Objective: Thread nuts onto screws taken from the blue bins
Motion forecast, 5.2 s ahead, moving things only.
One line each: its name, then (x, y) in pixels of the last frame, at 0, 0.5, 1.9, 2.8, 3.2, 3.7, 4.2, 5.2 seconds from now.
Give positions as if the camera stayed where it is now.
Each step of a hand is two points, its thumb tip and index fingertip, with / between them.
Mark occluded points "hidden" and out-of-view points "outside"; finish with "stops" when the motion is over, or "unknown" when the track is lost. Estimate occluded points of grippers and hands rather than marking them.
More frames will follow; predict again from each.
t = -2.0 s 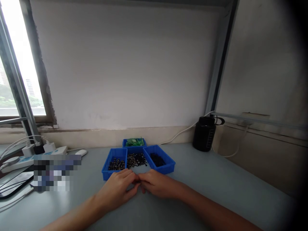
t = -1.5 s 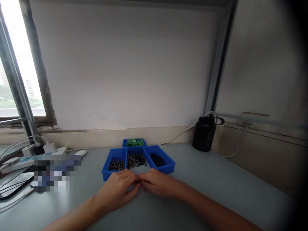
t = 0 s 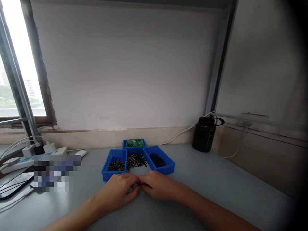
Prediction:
left hand: (137, 188)/(136, 189) (135, 188)/(134, 190) (133, 188)/(130, 189) (131, 188)/(127, 187) (131, 189)/(127, 187) (133, 188)/(129, 187) (135, 184)/(131, 185) (133, 187)/(132, 186)
right hand: (141, 186)/(140, 189) (143, 186)/(143, 189) (150, 162)/(147, 163) (136, 178)/(129, 175) (138, 180)/(134, 180) (138, 181)/(138, 185) (137, 180)/(140, 186) (138, 186)/(141, 190)

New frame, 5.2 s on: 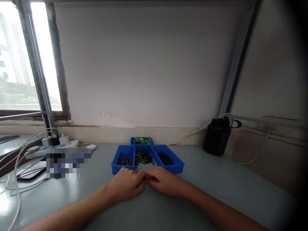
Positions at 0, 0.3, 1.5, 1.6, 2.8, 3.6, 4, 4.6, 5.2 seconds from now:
small black screw with nut: (145, 178) (145, 177) (146, 177) (145, 176) (147, 182) (148, 180) (143, 181) (147, 187) (146, 187)
left hand: (142, 183)/(141, 182) (141, 182)/(140, 181) (142, 182)/(139, 182) (142, 182)/(139, 183) (144, 183)/(140, 188) (144, 183)/(145, 187) (139, 187)/(141, 190) (144, 188)/(147, 190) (144, 190)/(146, 187)
right hand: (147, 182)/(149, 186) (146, 178)/(151, 187) (146, 179)/(149, 183) (146, 179)/(149, 185) (149, 184)/(148, 188) (151, 182)/(152, 187) (145, 182)/(144, 189) (148, 188)/(147, 195) (148, 188)/(145, 194)

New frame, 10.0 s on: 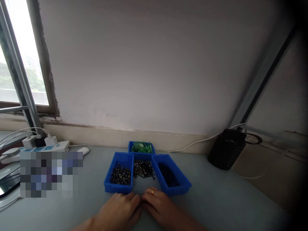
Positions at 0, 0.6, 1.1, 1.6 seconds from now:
right hand: (144, 202)/(141, 207) (143, 200)/(144, 210) (146, 203)/(142, 205) (145, 201)/(144, 215)

